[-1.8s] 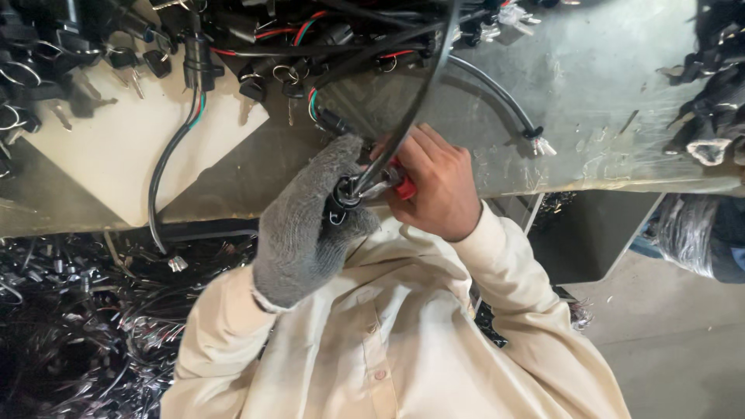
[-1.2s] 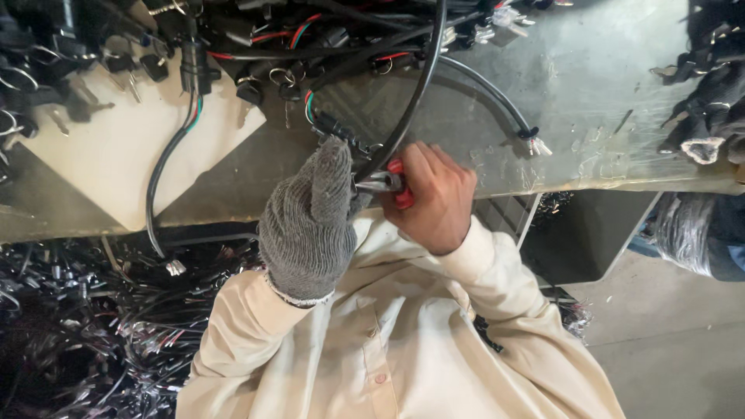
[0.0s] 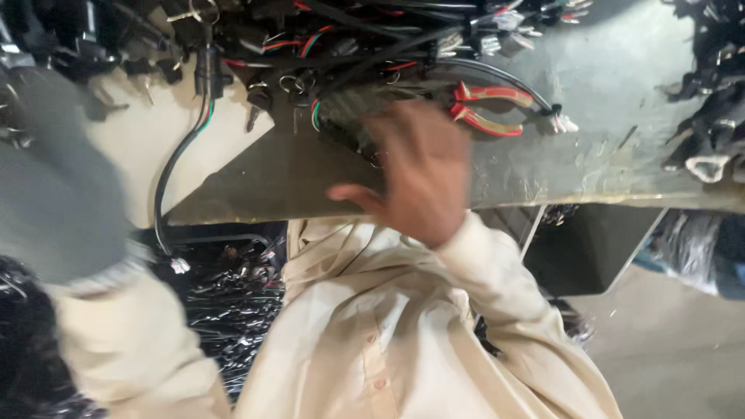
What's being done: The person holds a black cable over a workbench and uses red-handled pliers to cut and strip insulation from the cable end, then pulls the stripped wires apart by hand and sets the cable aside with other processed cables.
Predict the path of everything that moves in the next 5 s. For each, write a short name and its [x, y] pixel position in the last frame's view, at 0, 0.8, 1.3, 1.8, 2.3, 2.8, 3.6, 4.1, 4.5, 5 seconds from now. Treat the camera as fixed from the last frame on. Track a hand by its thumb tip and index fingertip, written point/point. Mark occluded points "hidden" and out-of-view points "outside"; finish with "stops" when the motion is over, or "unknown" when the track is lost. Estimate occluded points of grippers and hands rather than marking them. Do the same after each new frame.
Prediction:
red-handled pliers: [466, 108] [466, 108] [466, 108] [466, 108] [466, 108] [466, 108] [466, 108] [466, 108] [463, 111] [485, 184]
black cable with ignition switch: [355, 69] [348, 237] [304, 225] [469, 279] [286, 161] [258, 171] [320, 136] [302, 130] [273, 98] [431, 129]
left hand: [87, 106]/outside [338, 184]/[365, 183] [318, 237]/[354, 219] [443, 275]/[454, 267] [354, 178]/[346, 154] [382, 200]/[360, 179] [388, 218]/[395, 180] [383, 221]/[388, 204] [306, 170]/[323, 143] [371, 220]/[366, 172]
right hand: [335, 181]/[376, 108] [354, 295]/[332, 270] [356, 251]/[377, 207] [724, 274]/[605, 280] [370, 198]/[360, 185] [396, 199]/[385, 171] [382, 204]/[375, 203] [376, 224]/[354, 195] [413, 141]/[465, 90] [418, 196]/[416, 190]

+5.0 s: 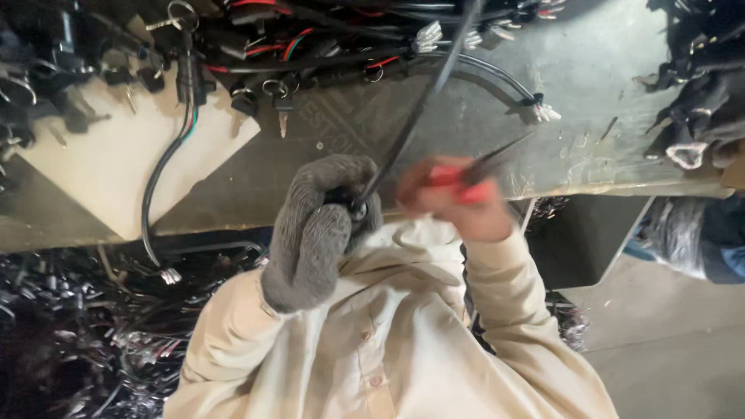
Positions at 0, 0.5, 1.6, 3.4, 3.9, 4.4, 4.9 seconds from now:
red-handled pliers: [468, 178] [389, 169] [382, 197] [392, 138] stops
black cable with ignition switch: hidden hidden hidden outside [411, 114] [315, 302] [283, 229]
left hand: [357, 218]/[350, 171] [362, 230]/[349, 179] [329, 202]/[326, 166] [255, 103]/[192, 24] [359, 199]/[376, 148] [320, 194]/[340, 170] [320, 237]/[318, 197]
right hand: [404, 193]/[401, 187] [382, 162]/[372, 137] [374, 204]/[389, 183] outside [457, 92]/[450, 68] [342, 362]/[304, 336] [334, 249]/[341, 217]

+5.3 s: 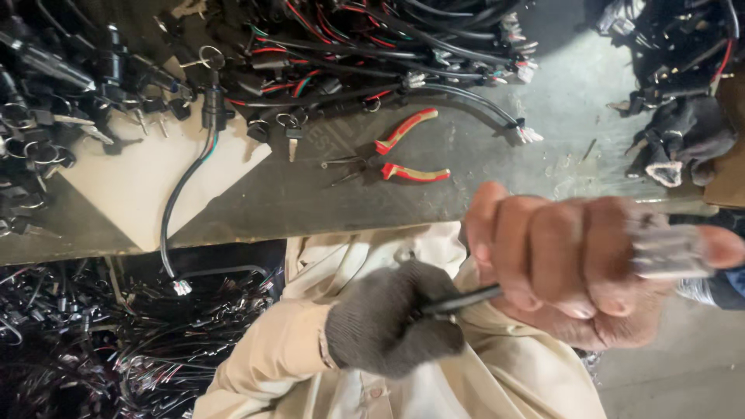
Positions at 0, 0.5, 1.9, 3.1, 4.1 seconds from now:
red-handled pliers: [388, 158] [388, 158] [388, 158] [388, 158] [407, 201]
black cable with ignition switch: [471, 298] [430, 159] [270, 156] [269, 216] [404, 166]
left hand: [443, 328]/[444, 298] [372, 235]/[397, 234] [344, 208]/[330, 180] [363, 254]/[366, 233] [349, 231]/[341, 192]
right hand: [677, 264]/[599, 304] [535, 60]/[514, 55] [359, 217]/[357, 179] [369, 265]/[340, 247] [378, 203]/[386, 188]

